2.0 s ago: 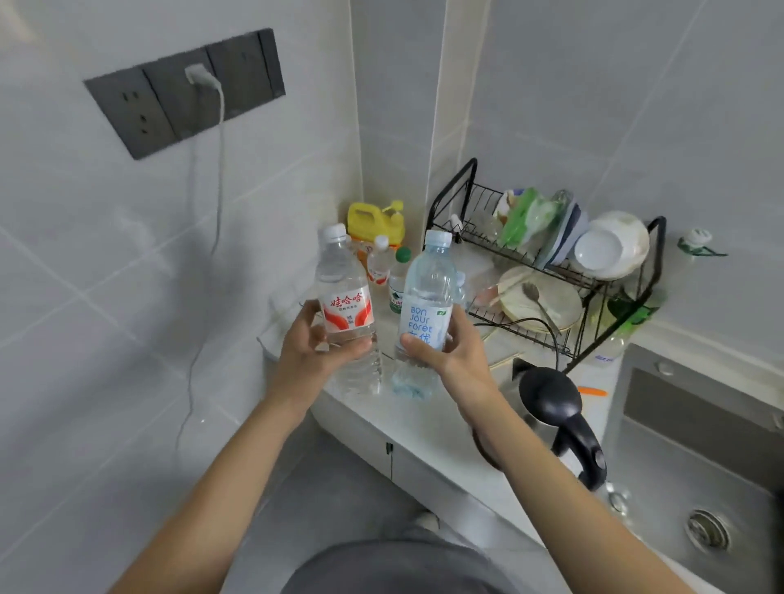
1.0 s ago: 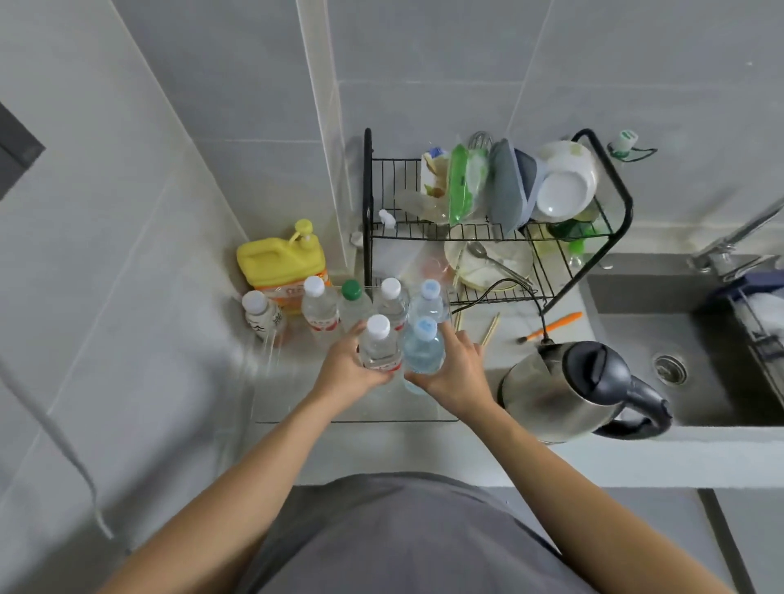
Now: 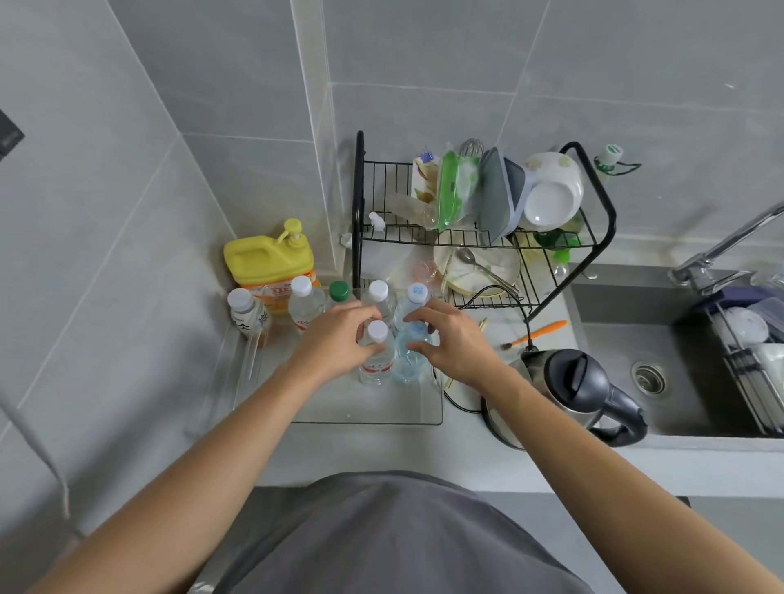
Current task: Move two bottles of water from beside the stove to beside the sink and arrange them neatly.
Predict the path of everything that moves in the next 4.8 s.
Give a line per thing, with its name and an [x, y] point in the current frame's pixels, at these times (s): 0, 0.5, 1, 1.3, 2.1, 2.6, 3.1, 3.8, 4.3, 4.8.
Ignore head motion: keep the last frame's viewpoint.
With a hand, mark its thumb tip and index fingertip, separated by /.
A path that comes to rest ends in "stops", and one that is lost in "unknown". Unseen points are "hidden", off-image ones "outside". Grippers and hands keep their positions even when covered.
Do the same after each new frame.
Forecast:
red-label water bottle with white cap: [376, 354] [379, 350] [378, 352] [375, 350] [454, 392] hidden hidden hidden hidden hidden
light blue water bottle with pale blue cap: [412, 353] [416, 354] [412, 354] [409, 353] [492, 399] hidden hidden hidden hidden hidden
left hand: [385, 349]/[378, 329] [385, 342]/[379, 326] [385, 343]/[377, 328] [386, 344]/[378, 321] [730, 406]/[728, 337] outside unknown
right hand: [409, 347]/[409, 322] [420, 342]/[418, 321] [417, 342]/[414, 321] [414, 343]/[413, 316] [754, 427]/outside outside unknown

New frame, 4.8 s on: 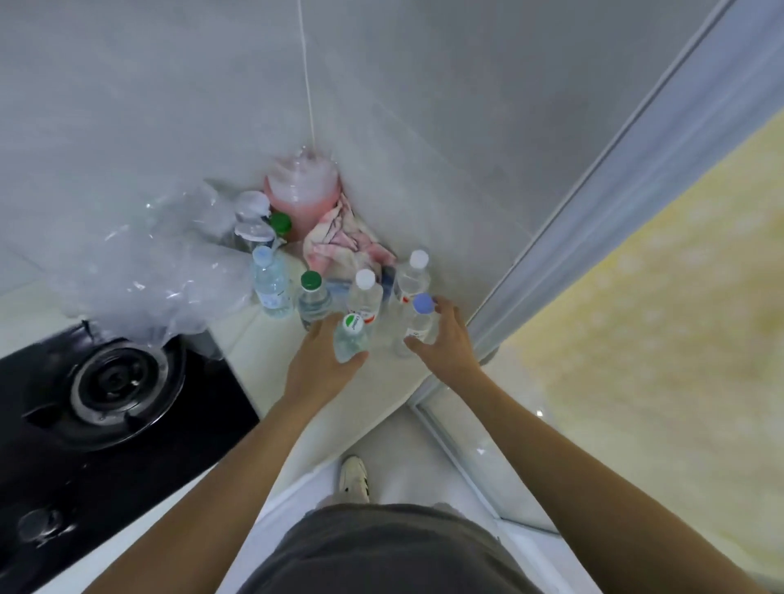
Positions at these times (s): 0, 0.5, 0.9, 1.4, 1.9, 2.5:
light blue water bottle with white-and-green cap: [350, 338] [331, 351] [289, 402] [294, 402] [149, 490] hidden
clear water bottle with dark blue cap: [418, 325] [396, 335] [342, 371] [347, 372] [224, 383] hidden
left hand: [367, 355]/[345, 318] [353, 358]/[326, 336] [319, 405]/[284, 394] [320, 418]/[292, 394] [232, 468]/[195, 471] unknown
right hand: [406, 343]/[433, 304] [378, 346]/[392, 316] [335, 391]/[335, 355] [337, 403]/[339, 378] [243, 436]/[236, 407] unknown

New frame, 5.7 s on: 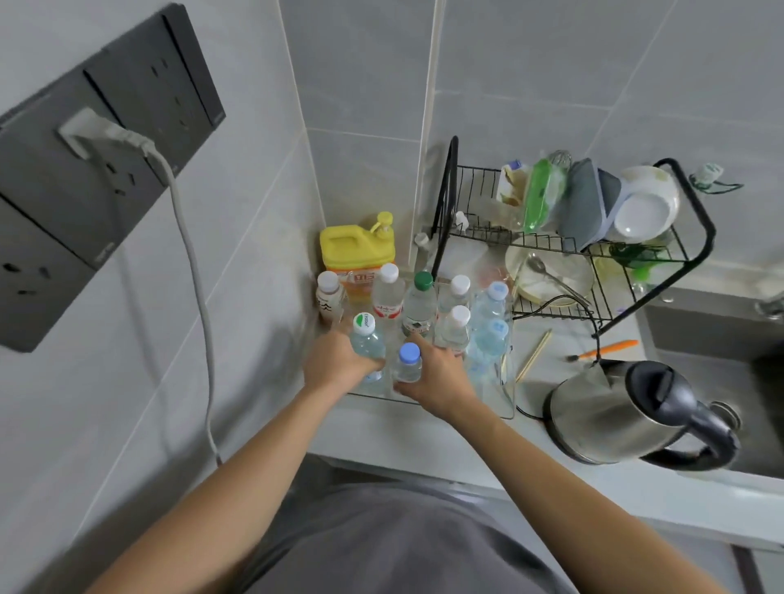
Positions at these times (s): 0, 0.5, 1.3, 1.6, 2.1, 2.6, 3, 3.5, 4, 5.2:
light blue water bottle with white-and-green cap: [366, 347] [379, 354] [384, 332] [386, 329] [385, 327] hidden hidden hidden hidden hidden
clear water bottle with dark blue cap: [408, 367] [411, 367] [419, 339] [419, 336] [420, 332] [451, 333] [483, 334] hidden hidden hidden
left hand: [386, 362]/[365, 334] [386, 342]/[379, 327] [387, 317]/[385, 306] [392, 320]/[385, 308] [390, 316]/[384, 286] [472, 301]/[454, 263] [713, 385]/[714, 328] outside unknown
right hand: [396, 385]/[408, 359] [411, 368]/[414, 346] [424, 320]/[425, 315] [426, 318]/[426, 312] [417, 318]/[418, 294] [521, 313]/[539, 276] [775, 434]/outside unknown

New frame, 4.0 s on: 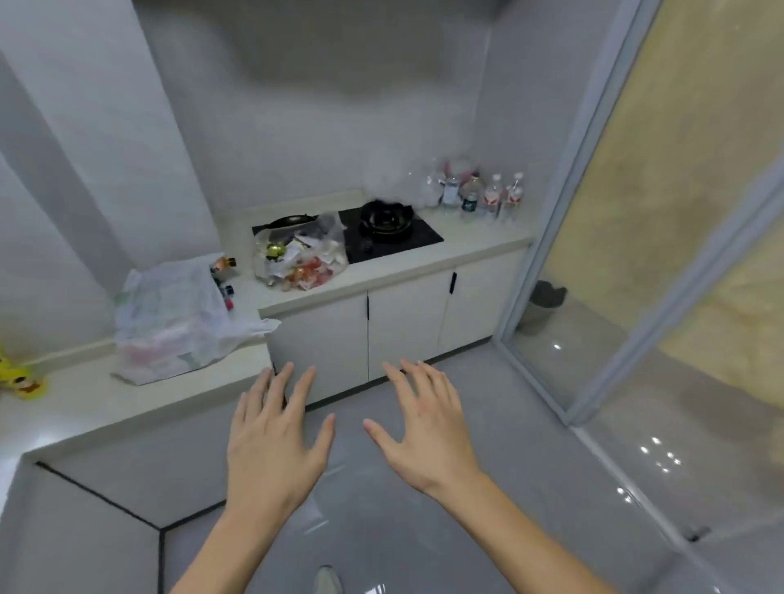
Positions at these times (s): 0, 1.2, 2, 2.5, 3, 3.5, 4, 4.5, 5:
red-label water bottle with white cap: [492, 197] [492, 197] [492, 197] [493, 198] [481, 207] [460, 220] [449, 223] [423, 198] [414, 289]
red-label water bottle with white cap: [512, 197] [512, 197] [512, 197] [509, 196] [504, 204] [487, 214] [476, 212] [432, 182] [390, 237]
left hand: [333, 414]/[311, 371] [487, 193]/[479, 180] [507, 174]/[501, 167] [504, 197]/[496, 188] [494, 203]/[485, 197] [474, 217]/[461, 210] [466, 219]/[457, 217] [449, 186]/[425, 192] [442, 259]/[409, 278]
right hand: [366, 416]/[387, 362] [502, 201]/[512, 190] [515, 186]/[526, 180] [501, 196]/[509, 198] [499, 208]/[501, 199] [483, 218]/[482, 211] [477, 220]/[477, 215] [447, 191]/[434, 186] [420, 248]/[394, 247]

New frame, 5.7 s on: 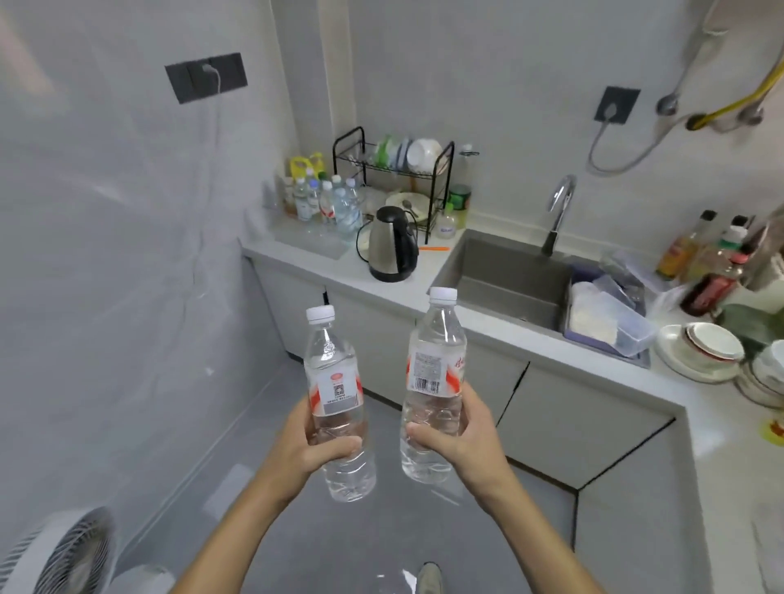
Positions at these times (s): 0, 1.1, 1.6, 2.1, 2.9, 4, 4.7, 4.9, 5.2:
red-label water bottle with white cap: [338, 404] [266, 189] [294, 173] [306, 186] [306, 201] [313, 198] [314, 202] [314, 201] [313, 195]
red-label water bottle with white cap: [434, 386] [305, 174] [326, 164] [322, 178] [318, 195] [321, 192] stops
left hand: [360, 449]/[351, 400] [275, 192]/[274, 187] [303, 177]/[299, 170] [311, 188]/[309, 182] [307, 202]/[309, 194] [319, 196]/[314, 190] [316, 200]/[316, 193] [316, 200]/[315, 192] [316, 191]/[321, 183]
right hand: [412, 436]/[423, 389] [295, 200]/[307, 184] [320, 174]/[330, 169] [314, 190]/[330, 184] [321, 207]/[331, 197] [329, 197]/[339, 195] [326, 200]/[337, 197] [325, 201]/[336, 196] [322, 191]/[335, 193]

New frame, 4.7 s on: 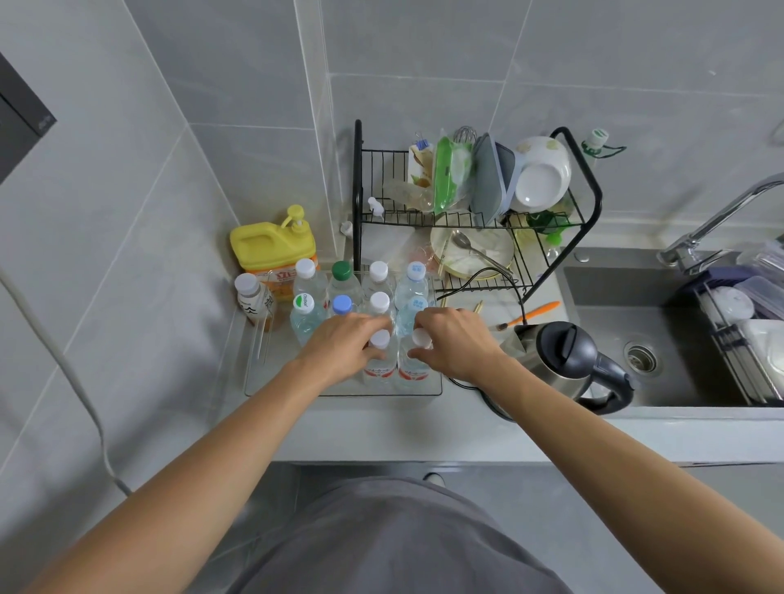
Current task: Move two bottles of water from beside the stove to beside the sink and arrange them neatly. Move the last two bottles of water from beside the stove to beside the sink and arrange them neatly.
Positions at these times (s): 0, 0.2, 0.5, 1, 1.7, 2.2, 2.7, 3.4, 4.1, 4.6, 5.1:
left hand: [385, 353]/[377, 339] [385, 355]/[378, 340] [392, 348]/[384, 317] [463, 299]/[459, 256] outside unknown
right hand: [409, 349]/[424, 329] [408, 352]/[423, 331] [405, 344]/[419, 326] [484, 316]/[506, 278] outside unknown

